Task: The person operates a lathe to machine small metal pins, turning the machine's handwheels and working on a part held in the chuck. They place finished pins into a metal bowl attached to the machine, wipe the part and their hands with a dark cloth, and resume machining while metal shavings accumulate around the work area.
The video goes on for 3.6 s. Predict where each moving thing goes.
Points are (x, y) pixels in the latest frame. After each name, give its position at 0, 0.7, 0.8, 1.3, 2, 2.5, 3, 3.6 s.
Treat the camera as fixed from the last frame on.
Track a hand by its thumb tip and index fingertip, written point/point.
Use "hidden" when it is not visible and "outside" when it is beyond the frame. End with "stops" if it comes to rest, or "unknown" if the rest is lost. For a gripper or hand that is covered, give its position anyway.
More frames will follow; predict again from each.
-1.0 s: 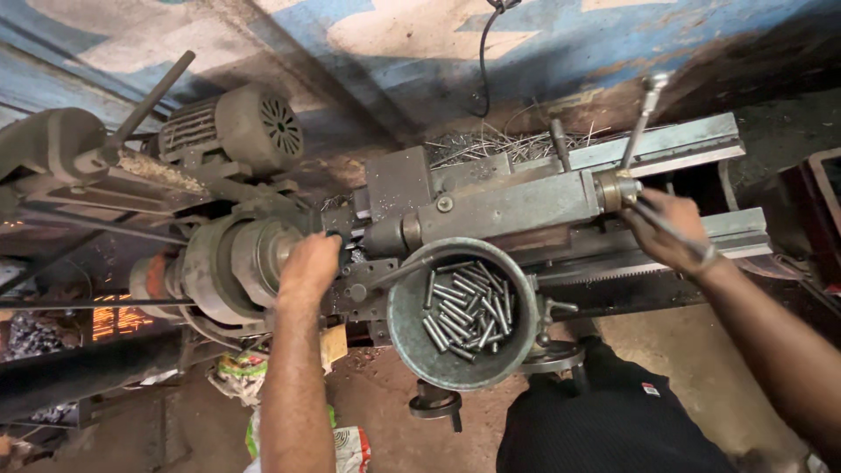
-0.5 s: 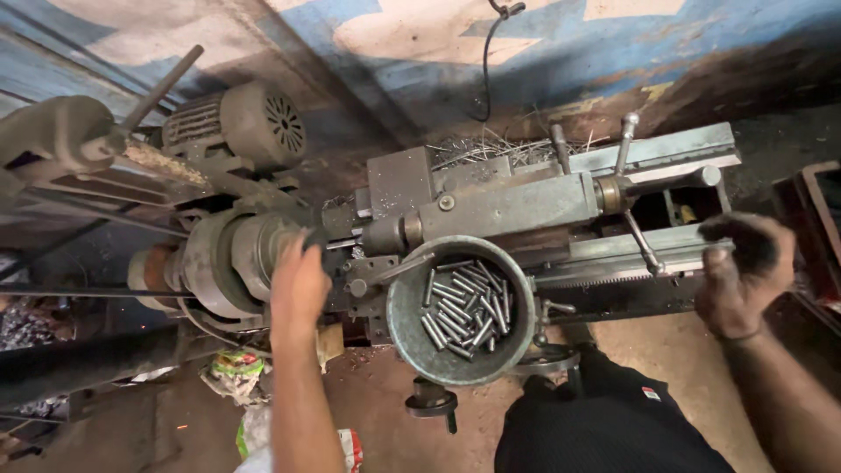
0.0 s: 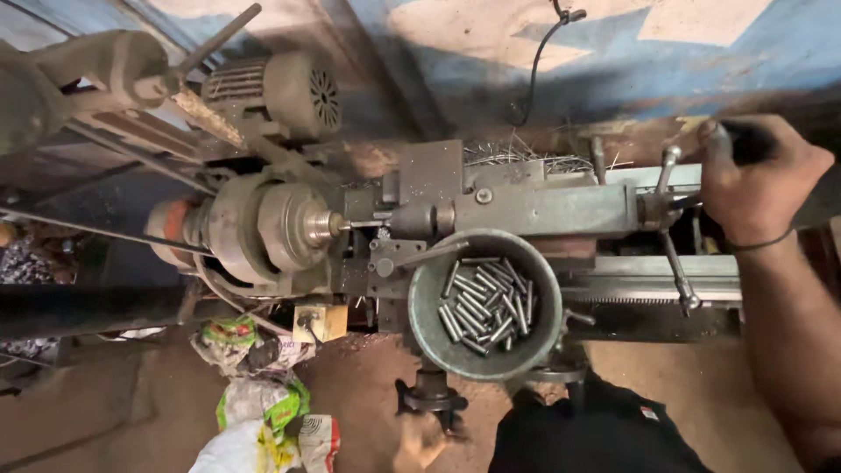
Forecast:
left hand: (405, 393)/(391, 383) (401, 386)/(364, 377) (408, 390)/(366, 380) (441, 402)/(401, 390) (406, 367)/(398, 355) (477, 345)/(482, 338) (430, 314)/(427, 299) (328, 243)/(329, 222)
right hand: (723, 138)/(723, 133) (726, 142)/(731, 141) (726, 143)/(731, 145) (719, 141)/(722, 149) (730, 227)/(698, 249) (676, 224)/(681, 186) (676, 228)/(662, 218) (658, 242)/(661, 235)

